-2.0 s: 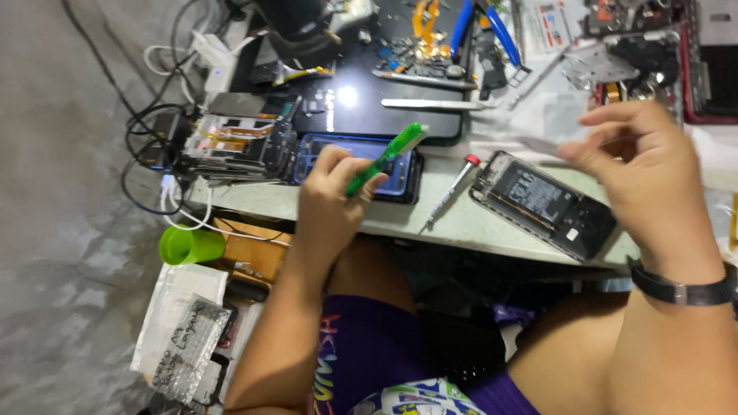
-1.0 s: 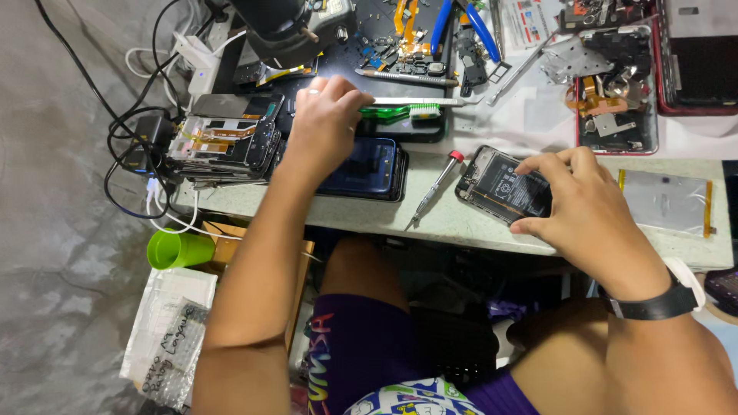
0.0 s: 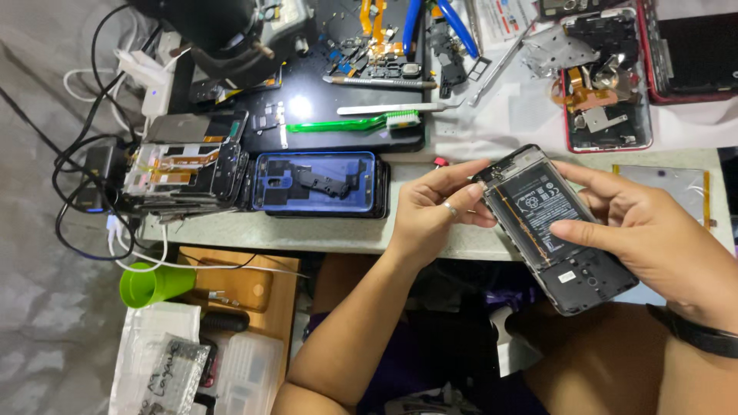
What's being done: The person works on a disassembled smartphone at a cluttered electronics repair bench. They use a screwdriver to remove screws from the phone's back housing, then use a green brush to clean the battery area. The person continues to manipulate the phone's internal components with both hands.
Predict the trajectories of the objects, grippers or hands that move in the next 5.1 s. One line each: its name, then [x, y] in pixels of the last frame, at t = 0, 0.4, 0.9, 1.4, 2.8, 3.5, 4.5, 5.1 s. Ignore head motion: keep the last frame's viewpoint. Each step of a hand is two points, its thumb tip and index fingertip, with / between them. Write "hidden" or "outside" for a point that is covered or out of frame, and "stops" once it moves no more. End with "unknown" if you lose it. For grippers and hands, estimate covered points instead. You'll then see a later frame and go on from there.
opened smartphone with exposed battery: [553, 228] [547, 215] [542, 210] [543, 209] [525, 195] [533, 204] [534, 206] [544, 205]
left hand: [476, 189]/[485, 164] [479, 190]/[486, 161] [477, 193]/[474, 184] [481, 195]/[483, 180] [485, 196]/[479, 162] [470, 228]/[460, 213] [467, 226]/[459, 212] [450, 226]/[459, 219]
right hand: [554, 226]/[543, 167] [538, 239]/[541, 154] [528, 237]/[541, 148] [528, 237]/[569, 148] [499, 228]/[515, 145] [486, 232]/[479, 205] [472, 230]/[476, 204] [480, 233]/[481, 223]

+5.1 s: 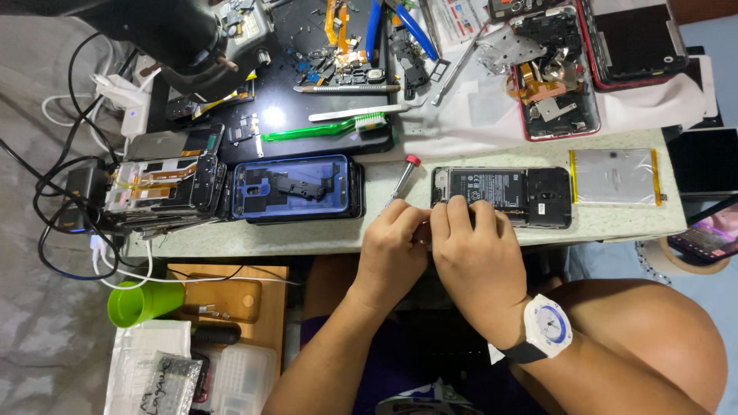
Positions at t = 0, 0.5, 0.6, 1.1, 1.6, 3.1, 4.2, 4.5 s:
right hand: [448, 228]/[449, 219] [460, 228]/[451, 217] [464, 208]/[456, 200] [582, 160]/[571, 149] [609, 170]/[595, 156] [459, 195]/[438, 186] [453, 232]/[438, 189] [453, 231]/[439, 190]

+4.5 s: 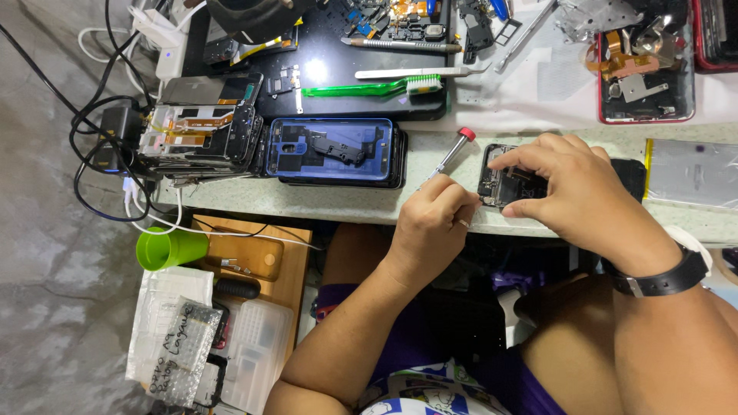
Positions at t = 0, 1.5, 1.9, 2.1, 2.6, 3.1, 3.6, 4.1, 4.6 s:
opened smartphone with exposed battery: [558, 182] [542, 216] [552, 221] [555, 212] [558, 214] [552, 218] [561, 214] [555, 200] [544, 197]
left hand: [471, 201]/[471, 205] [505, 179]/[512, 149] [514, 188]/[520, 165] [511, 189]/[516, 169] [509, 192]/[511, 182] [508, 193]/[499, 192] [517, 197]/[507, 197] [443, 178]/[428, 182] [409, 117]/[404, 117]
right hand: [505, 215]/[496, 169] [534, 174]/[541, 143] [552, 181]/[547, 158] [551, 182]/[551, 159] [550, 186]/[554, 159] [548, 185]/[548, 165] [549, 184]/[557, 157] [521, 185]/[552, 108] [511, 180]/[530, 124]

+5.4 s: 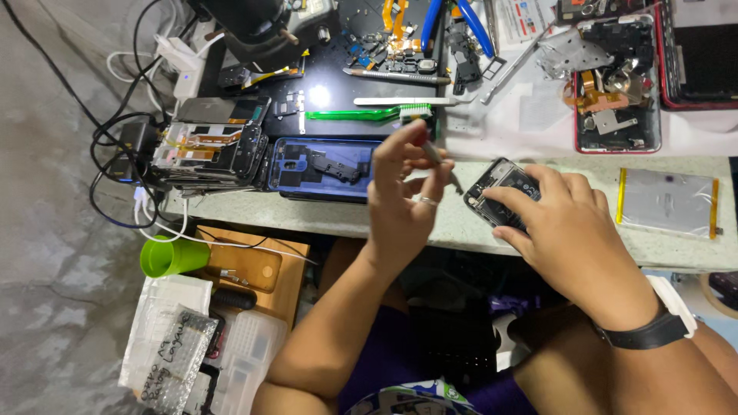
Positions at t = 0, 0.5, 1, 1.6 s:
red-capped precision screwdriver: [438, 160] [474, 172] stops
left hand: [447, 164]/[419, 123] [478, 173]/[471, 136] [479, 173]/[473, 135] [477, 177]/[473, 144]

